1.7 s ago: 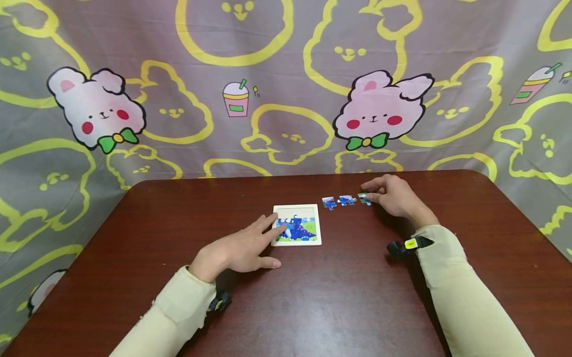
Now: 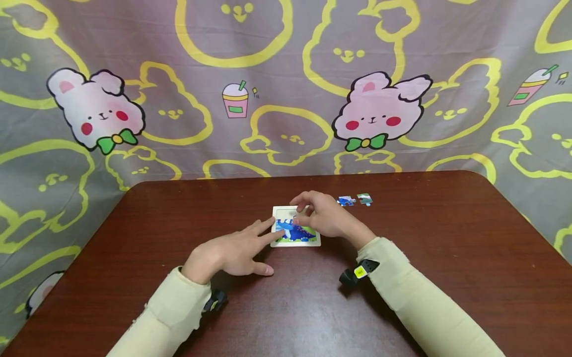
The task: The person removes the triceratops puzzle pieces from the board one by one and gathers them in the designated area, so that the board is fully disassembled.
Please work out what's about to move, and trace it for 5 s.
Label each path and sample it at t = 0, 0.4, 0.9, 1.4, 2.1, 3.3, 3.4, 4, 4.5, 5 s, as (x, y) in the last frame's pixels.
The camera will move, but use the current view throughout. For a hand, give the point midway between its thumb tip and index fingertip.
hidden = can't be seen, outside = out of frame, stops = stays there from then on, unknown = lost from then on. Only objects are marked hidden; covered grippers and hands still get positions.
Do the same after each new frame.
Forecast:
right hand: (291, 214) (285, 224) (286, 227) (286, 227) (286, 227) (285, 226) (286, 226) (287, 220) (285, 225) (285, 226)

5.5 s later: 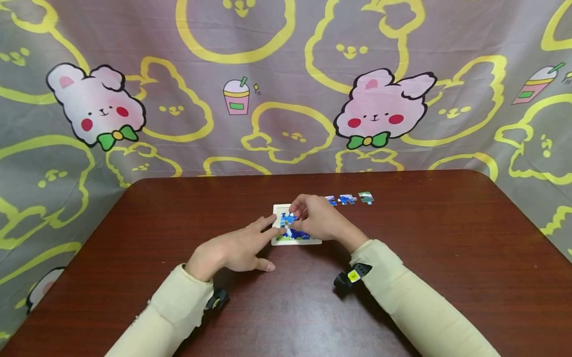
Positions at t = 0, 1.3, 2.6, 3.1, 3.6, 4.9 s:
light blue puzzle piece: (289, 219) (321, 204) (335, 216) (335, 217) (335, 217) hidden
right hand: (290, 221) (324, 207) (338, 218) (338, 218) (338, 218) (298, 219)

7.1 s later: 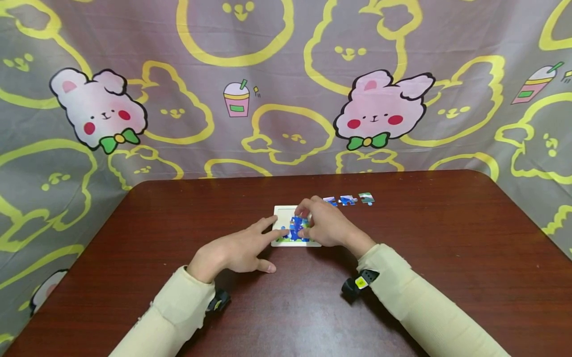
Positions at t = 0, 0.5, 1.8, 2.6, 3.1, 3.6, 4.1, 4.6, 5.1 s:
dark blue puzzle piece: (297, 223) (297, 222) (299, 221) (302, 217) (308, 213) (329, 206) (346, 209) (352, 215) (353, 216)
right hand: (296, 226) (298, 223) (300, 223) (303, 219) (311, 213) (331, 205) (351, 208) (355, 215) (357, 218)

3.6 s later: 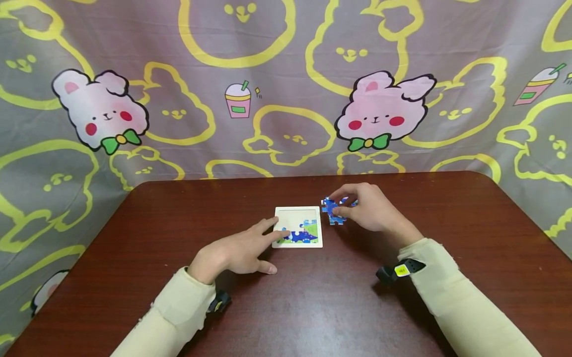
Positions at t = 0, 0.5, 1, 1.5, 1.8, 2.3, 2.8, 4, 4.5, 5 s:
dark blue puzzle piece: (330, 207) (347, 210) (353, 216) stops
right hand: (332, 206) (352, 209) (356, 216) (358, 219) (358, 219) (351, 212) (333, 216) (309, 229) stops

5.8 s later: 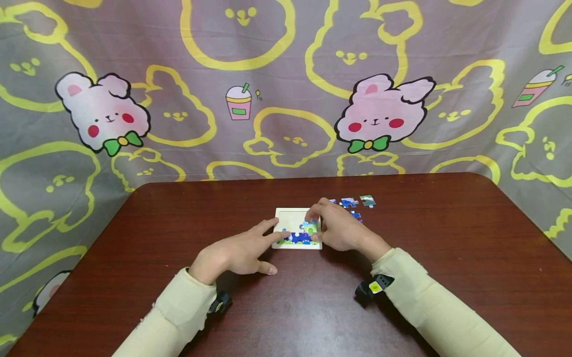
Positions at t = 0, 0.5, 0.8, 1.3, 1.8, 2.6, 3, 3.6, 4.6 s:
green and sky-blue puzzle piece: (309, 227) (310, 227) (310, 227) (310, 227) (311, 227) (314, 225) (323, 219) (347, 208) (373, 215)
right hand: (309, 230) (308, 230) (309, 230) (310, 229) (310, 229) (315, 226) (325, 220) (350, 209) (374, 217)

